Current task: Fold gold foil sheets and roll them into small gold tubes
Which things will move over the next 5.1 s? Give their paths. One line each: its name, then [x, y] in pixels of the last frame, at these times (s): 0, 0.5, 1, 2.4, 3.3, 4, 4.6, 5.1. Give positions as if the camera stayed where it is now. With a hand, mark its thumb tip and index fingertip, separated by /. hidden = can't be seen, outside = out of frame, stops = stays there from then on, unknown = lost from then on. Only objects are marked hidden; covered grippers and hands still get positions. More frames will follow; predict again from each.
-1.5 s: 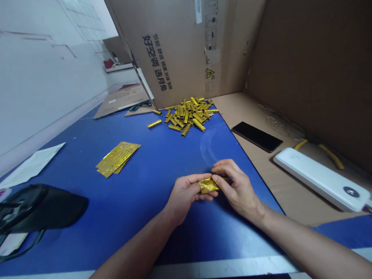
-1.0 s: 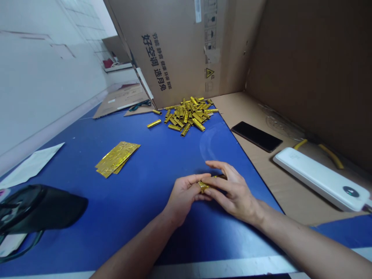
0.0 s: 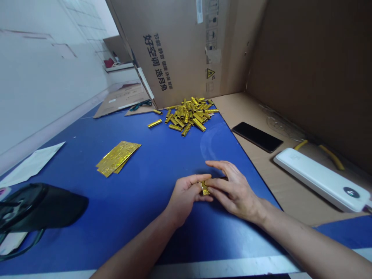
folded gold foil piece: [206, 188] [206, 188] [210, 185] [209, 175] [211, 177] [208, 169] [205, 174] [205, 176]
left hand: [209, 182]/[212, 177] [210, 185]/[213, 178] [212, 184]/[215, 178] [203, 179]/[207, 172] [208, 181]/[207, 174] [199, 173]/[195, 175] [194, 172]/[190, 183] [197, 174]/[196, 169]
right hand: [214, 189]/[207, 187] [213, 187]/[208, 186] [210, 185]/[209, 180] [215, 172]/[213, 173] [218, 168]/[223, 175] [217, 170]/[218, 170] [213, 174]/[215, 178] [213, 173]/[216, 178]

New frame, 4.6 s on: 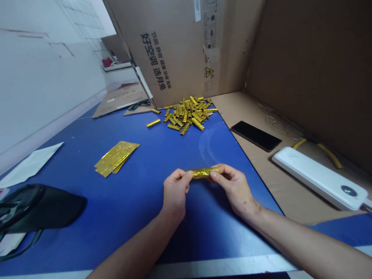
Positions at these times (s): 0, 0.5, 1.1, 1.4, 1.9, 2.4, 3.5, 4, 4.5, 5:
folded gold foil piece: [203, 174] [203, 175] [206, 175] [208, 176] [207, 177] [209, 180] [208, 180] [208, 180] [206, 179] [206, 185]
left hand: [191, 172]/[188, 183] [195, 174]/[194, 169] [196, 177]/[200, 169] [201, 181]/[204, 174] [202, 181]/[204, 173] [204, 184]/[208, 177] [203, 183]/[205, 178] [204, 183]/[206, 177] [206, 184]/[208, 178] [207, 185]/[208, 183]
right hand: [211, 173]/[213, 178] [211, 173]/[214, 178] [214, 167]/[216, 173] [216, 167]/[219, 174] [214, 168]/[217, 172] [213, 171]/[213, 163] [209, 188]/[203, 185] [210, 185]/[202, 182] [210, 185]/[202, 184] [210, 183]/[205, 184]

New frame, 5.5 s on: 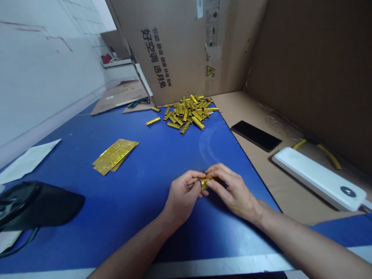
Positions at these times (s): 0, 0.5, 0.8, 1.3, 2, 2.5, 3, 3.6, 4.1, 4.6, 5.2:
folded gold foil piece: [205, 184] [204, 188] [207, 185] [204, 181] [209, 186] [208, 179] [209, 181] [207, 182] [209, 176] [208, 178] [200, 181]
left hand: [204, 182]/[206, 179] [208, 186]/[206, 186] [206, 179]/[208, 182] [208, 184]/[205, 179] [208, 185]/[206, 181] [198, 180]/[204, 178] [208, 179]/[205, 176] [201, 179]/[204, 178] [200, 173]/[196, 174] [199, 174]/[198, 177] [195, 174]/[192, 179]
right hand: [209, 182]/[206, 183] [208, 183]/[208, 188] [210, 178]/[210, 186] [210, 179]/[210, 186] [211, 178]/[212, 188] [214, 172]/[213, 179] [210, 181]/[208, 177] [211, 178]/[210, 181] [214, 176]/[212, 173] [211, 180]/[202, 178] [210, 185]/[199, 180]

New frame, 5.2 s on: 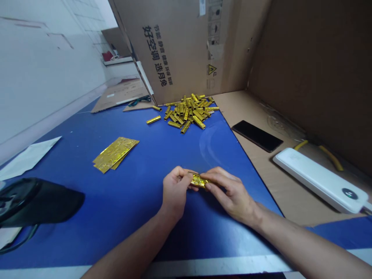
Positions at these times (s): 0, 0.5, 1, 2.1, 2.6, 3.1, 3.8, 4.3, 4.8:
folded gold foil piece: [200, 181] [203, 180] [208, 180] [205, 182] [208, 178] [208, 176] [204, 179] [202, 180] [205, 182]
left hand: [195, 174]/[192, 178] [199, 174]/[197, 171] [207, 179]/[203, 171] [205, 177]/[203, 179] [207, 180]/[199, 170] [202, 176]/[200, 179] [203, 177]/[201, 180] [199, 177]/[199, 178] [205, 179]/[202, 182]
right hand: [210, 185]/[199, 179] [211, 178]/[204, 176] [211, 174]/[208, 179] [209, 180]/[202, 185] [208, 181]/[204, 177] [210, 180]/[205, 173] [209, 181]/[201, 176] [205, 184]/[203, 175] [211, 177]/[205, 176]

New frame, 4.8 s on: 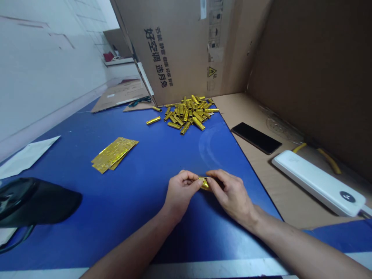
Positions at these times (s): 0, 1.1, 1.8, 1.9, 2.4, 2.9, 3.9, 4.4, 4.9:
folded gold foil piece: [204, 184] [203, 184] [205, 188] [205, 188] [206, 191] [204, 187] [206, 175] [208, 179] [208, 179]
left hand: [204, 180]/[201, 183] [200, 179]/[199, 181] [199, 183]/[203, 187] [201, 184]/[203, 188] [201, 185]/[204, 184] [203, 184]/[206, 187] [198, 178]/[200, 174] [200, 181]/[206, 177] [203, 185]/[209, 178]
right hand: [210, 179]/[204, 178] [208, 183]/[206, 182] [207, 182]/[207, 185] [206, 183]/[207, 186] [207, 186]/[208, 188] [209, 187]/[203, 185] [213, 170]/[211, 174] [213, 172]/[215, 178] [213, 171]/[216, 178]

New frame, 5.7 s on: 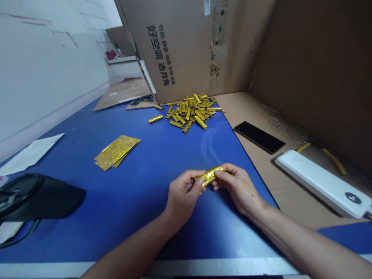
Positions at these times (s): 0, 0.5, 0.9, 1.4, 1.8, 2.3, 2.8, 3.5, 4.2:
folded gold foil piece: [210, 176] [212, 177] [215, 179] [208, 180] [205, 182] [208, 178] [207, 187] [210, 184] [210, 181]
left hand: [204, 179]/[206, 173] [203, 181]/[208, 172] [205, 185]/[212, 182] [198, 181]/[206, 180] [201, 183]/[205, 172] [206, 180]/[202, 167] [205, 184]/[206, 177] [201, 182]/[207, 176] [208, 181]/[207, 173]
right hand: [215, 170]/[217, 174] [220, 167]/[225, 175] [217, 168]/[223, 175] [208, 190]/[205, 180] [208, 186]/[204, 183] [213, 180]/[208, 182] [210, 182]/[208, 189] [211, 178]/[208, 186] [213, 179]/[211, 180]

